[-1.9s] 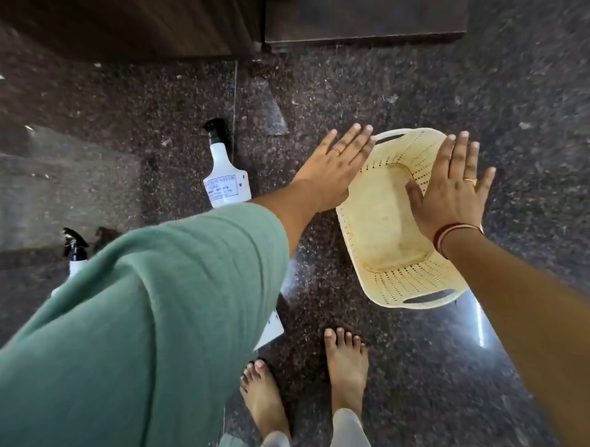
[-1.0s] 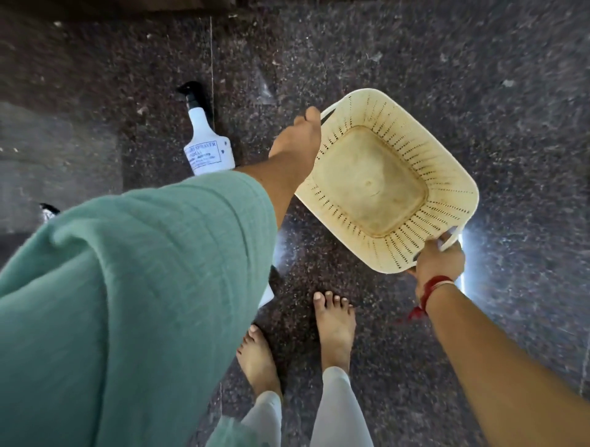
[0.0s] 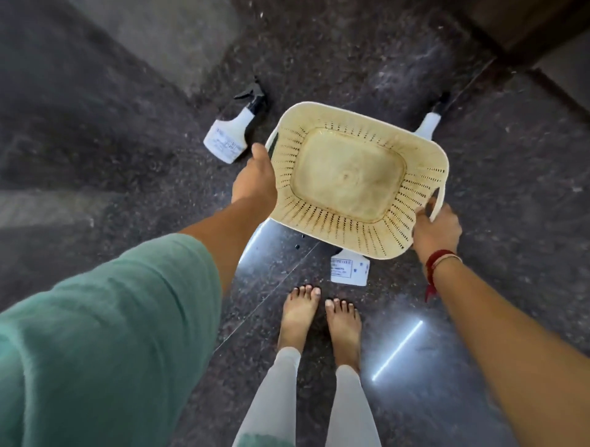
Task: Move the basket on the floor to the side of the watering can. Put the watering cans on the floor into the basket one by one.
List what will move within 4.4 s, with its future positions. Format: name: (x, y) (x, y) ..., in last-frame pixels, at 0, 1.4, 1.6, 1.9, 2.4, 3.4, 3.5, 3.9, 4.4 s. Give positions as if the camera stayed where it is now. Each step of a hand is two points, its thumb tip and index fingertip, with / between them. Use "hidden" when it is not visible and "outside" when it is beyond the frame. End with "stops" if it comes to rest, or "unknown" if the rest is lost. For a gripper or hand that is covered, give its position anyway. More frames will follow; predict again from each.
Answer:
cream perforated plastic basket: (354, 178) (320, 172) stops
white spray bottle with black trigger: (350, 265) (350, 265) (350, 265) (349, 266) (384, 265) (342, 194) (344, 194) stops
left hand: (257, 176)/(255, 156) (266, 185)/(246, 152) (289, 183)/(273, 150) (334, 213)/(326, 175) (331, 226)/(320, 197) (311, 220)/(304, 211) (311, 220)/(304, 210) (316, 223)/(315, 203) (270, 218)/(255, 189)
right hand: (420, 208)/(422, 206) (374, 182)/(367, 187) (383, 218)/(396, 221) (341, 244)/(363, 238) (386, 245)/(400, 250) (346, 204)/(336, 189) (352, 203)/(337, 191) (349, 197)/(352, 177) (270, 236)/(263, 204)

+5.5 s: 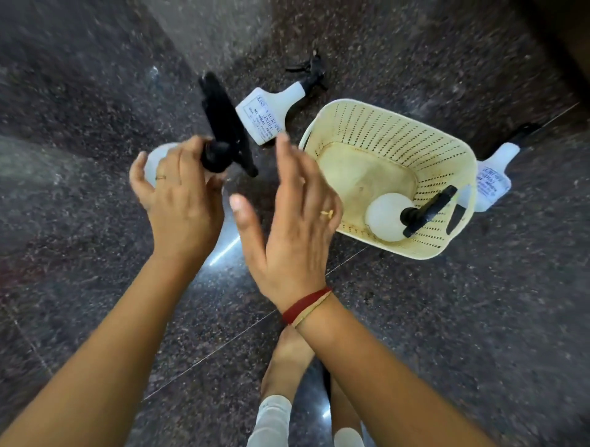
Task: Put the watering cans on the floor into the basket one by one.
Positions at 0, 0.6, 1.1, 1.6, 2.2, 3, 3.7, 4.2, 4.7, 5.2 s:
white spray bottle with black trigger: (401, 217) (401, 217) (401, 217) (401, 217) (391, 208) (376, 220) stops
white spray bottle with black trigger: (180, 161) (375, 167) (348, 195) (356, 193) (349, 196) (342, 193) stops
white spray bottle with black trigger: (490, 177) (490, 177) (490, 177) (490, 177) (490, 177) (490, 177) (482, 177) outside (498, 136) (448, 173)
right hand: (238, 192)/(283, 135) (392, 162)/(408, 157) (354, 175)/(367, 181) (429, 198)/(470, 205) (402, 205)/(412, 207) (470, 172)/(496, 178) (478, 156)/(477, 175) outside (451, 144)/(466, 130) (470, 185)/(463, 162)

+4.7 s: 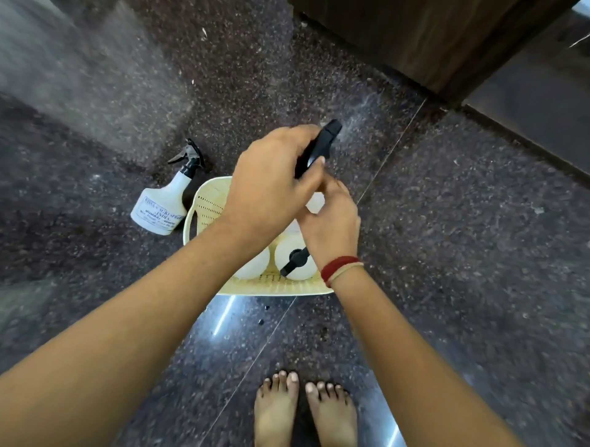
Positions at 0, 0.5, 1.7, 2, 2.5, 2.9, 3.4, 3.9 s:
white spray bottle with black trigger: (252, 262) (252, 262) (252, 262) (252, 262) (252, 262) (252, 262) (252, 262) (238, 256)
white spray bottle with black trigger: (313, 184) (311, 214) (302, 215) stops
white spray bottle with black trigger: (163, 203) (163, 203) (171, 196) (170, 199) (150, 154) (217, 137) (259, 200) (252, 210)
left hand: (321, 159)/(324, 142) (313, 201)/(321, 182) (189, 174)/(159, 162) (189, 201)/(173, 189) (161, 171)/(156, 144) (228, 166)/(238, 133) (249, 250)/(223, 223) (235, 247)/(229, 249)
right hand: (290, 197)/(301, 180) (336, 216)/(320, 200) (253, 177)/(273, 138) (255, 168)/(274, 131) (203, 149)/(234, 122) (210, 128)/(206, 140) (271, 196)/(266, 208) (255, 200)/(250, 212)

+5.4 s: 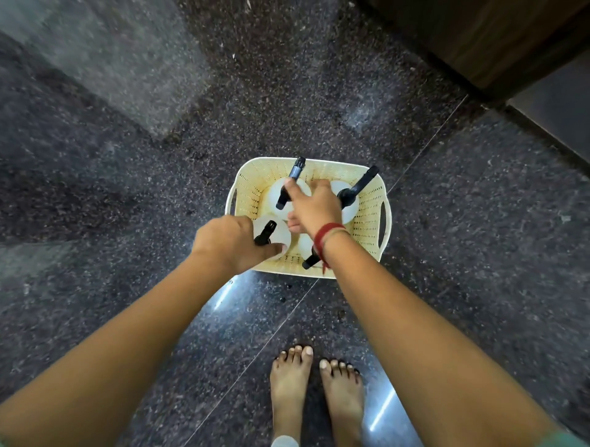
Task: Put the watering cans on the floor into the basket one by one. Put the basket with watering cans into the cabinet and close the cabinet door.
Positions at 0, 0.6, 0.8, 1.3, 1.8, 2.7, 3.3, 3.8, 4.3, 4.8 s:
cream perforated plastic basket: (308, 217) (308, 217) (308, 217) (308, 217) (308, 217) (309, 217) (468, 192) outside outside outside
white spray bottle with black trigger: (311, 249) (319, 244) (319, 245) (327, 246) (327, 238) (318, 244) (472, 241) outside outside outside
white spray bottle with black trigger: (270, 238) (271, 239) (271, 239) (271, 239) (271, 239) (272, 240) (394, 216) outside outside outside
white spray bottle with black trigger: (342, 200) (342, 200) (342, 200) (342, 200) (337, 202) (341, 203) (525, 174) outside outside outside
white spray bottle with black trigger: (289, 194) (295, 197) (296, 197) (292, 197) (292, 197) (294, 199) (439, 149) outside outside outside
dark brown wooden cabinet door: (466, 35) (466, 35) (466, 35) (466, 35) (466, 35) (466, 35) (466, 35) (466, 35) (466, 35) outside
left hand: (281, 241)/(241, 235) (292, 183)/(281, 182) (291, 186)/(281, 185) (336, 222)/(317, 196) (344, 234)/(315, 222) (237, 230)/(241, 226) (319, 184)/(322, 189) outside outside outside
right hand: (287, 178)/(307, 185) (317, 235)/(321, 238) (321, 238)/(323, 245) (353, 171)/(374, 197) (348, 170)/(370, 174) (374, 251)/(368, 236) (574, 275)/(546, 241) outside outside outside

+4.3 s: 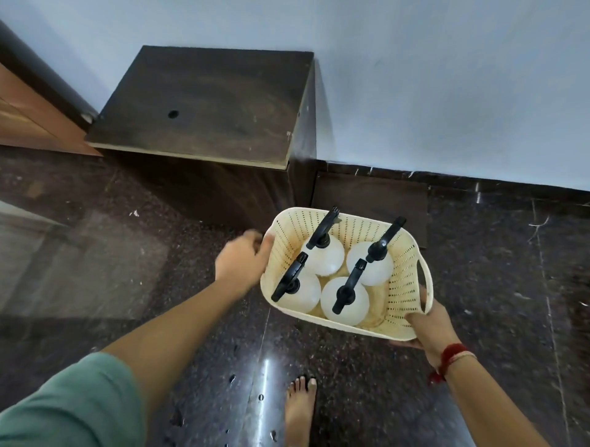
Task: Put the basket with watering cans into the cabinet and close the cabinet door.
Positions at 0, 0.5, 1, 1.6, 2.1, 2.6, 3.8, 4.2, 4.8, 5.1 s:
cream perforated plastic basket: (344, 275) (375, 294) (376, 305) (283, 289) (226, 262) (220, 237) (225, 205) (239, 192) (243, 176) (240, 170)
white spray bottle with black trigger: (345, 300) (368, 317) (368, 327) (284, 314) (232, 284) (225, 258) (231, 219) (242, 207) (246, 188) (244, 179)
white spray bottle with black trigger: (296, 289) (320, 299) (321, 307) (236, 307) (187, 283) (185, 257) (202, 216) (216, 200) (223, 183) (222, 175)
white spray bottle with black trigger: (371, 261) (396, 282) (398, 295) (302, 277) (245, 250) (236, 229) (239, 200) (253, 191) (258, 175) (255, 168)
white spray bottle with black trigger: (323, 252) (351, 267) (352, 278) (260, 274) (208, 251) (202, 230) (214, 199) (229, 186) (235, 170) (232, 164)
dark brown wooden cabinet door: (203, 192) (199, 190) (193, 205) (149, 243) (118, 247) (88, 258) (103, 232) stops
left hand: (268, 234)/(262, 241) (289, 197)/(297, 163) (279, 224)/(273, 223) (155, 295)/(163, 287) (70, 304)/(68, 257) (72, 293)/(46, 259) (205, 237)/(179, 211) (219, 218)/(195, 192) (230, 202)/(204, 173) (232, 194)/(206, 166)
right hand: (405, 318)/(399, 290) (428, 344)/(427, 315) (427, 362)/(426, 332) (338, 327)/(332, 302) (277, 288)/(273, 271) (265, 260)/(263, 248) (271, 225)/(273, 218) (279, 220)/(282, 215) (269, 191)/(276, 193) (252, 190)/(266, 189)

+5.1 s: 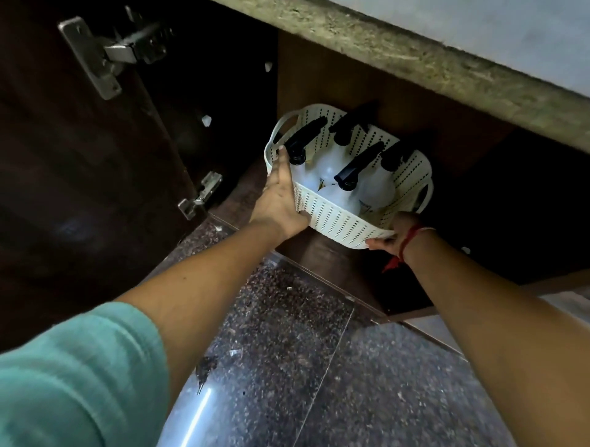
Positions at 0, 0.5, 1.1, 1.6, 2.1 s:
cream perforated plastic basket: (348, 176) (328, 166) stops
white spray bottle with black trigger: (379, 183) (373, 171) stops
white spray bottle with black trigger: (335, 158) (325, 151) stops
dark brown wooden cabinet door: (78, 170) (78, 170) (78, 170) outside (230, 284)
left hand: (304, 213)/(282, 143) (262, 224)/(233, 151) unknown
right hand: (345, 218)/(362, 224) (325, 219)/(374, 216) unknown

